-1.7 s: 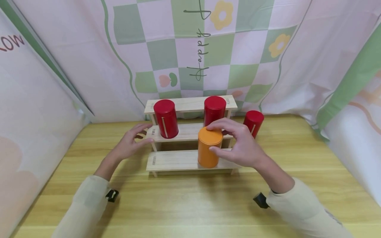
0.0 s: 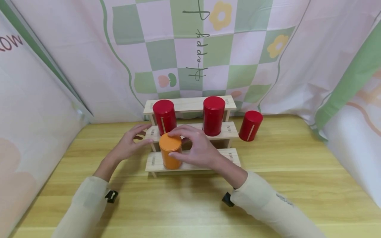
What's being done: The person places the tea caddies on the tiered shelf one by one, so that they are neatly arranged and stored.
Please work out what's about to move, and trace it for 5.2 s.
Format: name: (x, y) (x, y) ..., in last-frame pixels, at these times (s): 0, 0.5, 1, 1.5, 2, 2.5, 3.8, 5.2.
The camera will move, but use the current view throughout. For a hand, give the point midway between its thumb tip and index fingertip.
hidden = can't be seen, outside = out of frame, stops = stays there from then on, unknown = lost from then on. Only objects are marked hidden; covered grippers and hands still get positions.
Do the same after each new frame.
right hand: (176, 145) (173, 146) (170, 146) (173, 145) (185, 143) (199, 145) (251, 120) (263, 112)

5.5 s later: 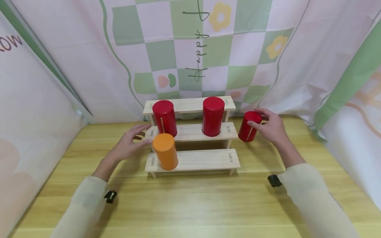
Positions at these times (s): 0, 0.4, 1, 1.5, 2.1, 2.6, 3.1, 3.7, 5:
red tea caddy: (250, 126) (250, 126) (251, 126) (253, 125) (255, 123) (256, 125) (255, 127) (251, 131) (222, 143)
right hand: (260, 115) (259, 117) (261, 115) (264, 114) (267, 111) (267, 111) (268, 112) (264, 116) (233, 132)

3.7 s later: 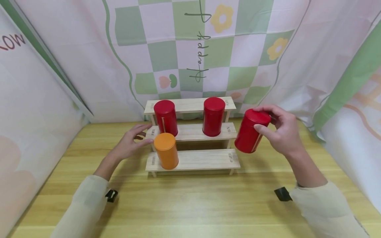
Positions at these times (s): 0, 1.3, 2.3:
red tea caddy: (252, 131) (224, 142) (215, 147)
right hand: (264, 116) (233, 133) (223, 141)

